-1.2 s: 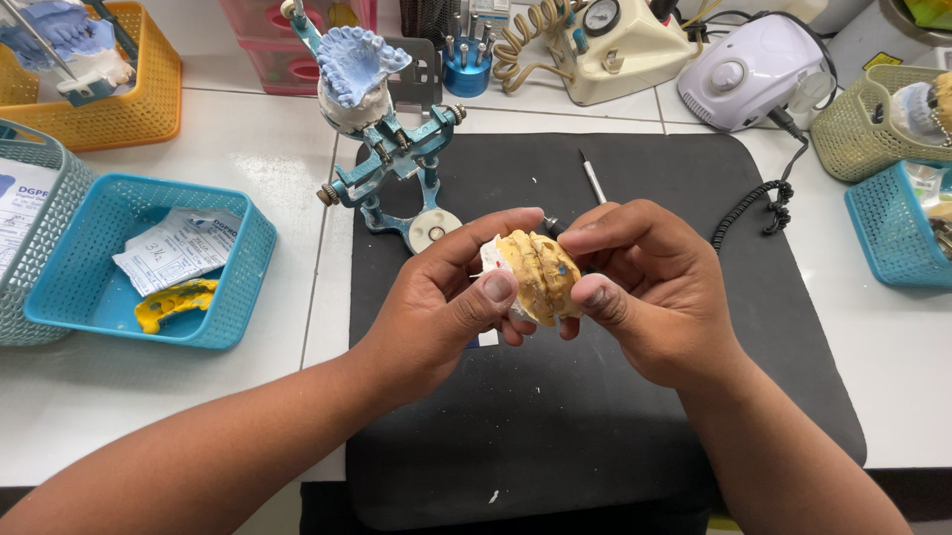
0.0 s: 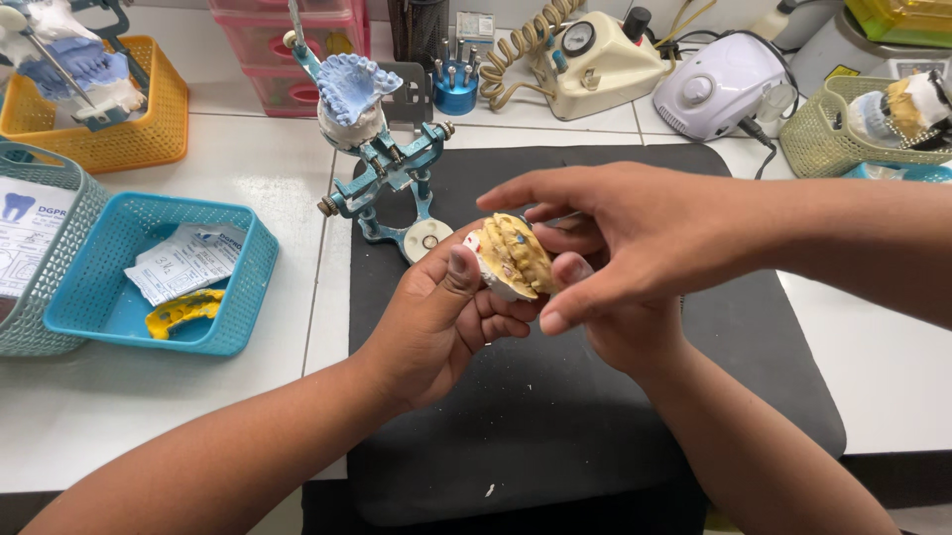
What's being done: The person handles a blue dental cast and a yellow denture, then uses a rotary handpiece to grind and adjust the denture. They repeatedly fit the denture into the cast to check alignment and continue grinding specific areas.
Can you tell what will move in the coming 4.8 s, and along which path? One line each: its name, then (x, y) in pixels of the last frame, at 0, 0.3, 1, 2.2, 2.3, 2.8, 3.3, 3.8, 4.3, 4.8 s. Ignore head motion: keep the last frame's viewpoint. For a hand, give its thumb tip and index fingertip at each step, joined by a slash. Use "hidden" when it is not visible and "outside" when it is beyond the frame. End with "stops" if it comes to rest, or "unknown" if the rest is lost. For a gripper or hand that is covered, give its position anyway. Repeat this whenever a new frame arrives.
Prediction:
yellow dental model with white base: (510, 257) (521, 255) (534, 255) (536, 314) (535, 314) (517, 308) (506, 312) (506, 319) (512, 341) (508, 352)
left hand: (456, 241)/(519, 224) (477, 269)/(514, 219) (519, 281)/(512, 221) (543, 397)/(535, 290) (540, 396)/(532, 290) (520, 376)/(511, 279) (507, 361)/(498, 269) (512, 368)/(515, 274) (527, 407)/(532, 308) (528, 419)/(519, 315)
right hand: (559, 326)/(501, 207) (518, 326)/(463, 220) (567, 301)/(537, 228) (645, 465)/(586, 313) (659, 479)/(596, 326) (609, 481)/(527, 347) (586, 323)/(566, 292) (569, 319)/(551, 301) (573, 321)/(555, 305) (525, 401)/(543, 303)

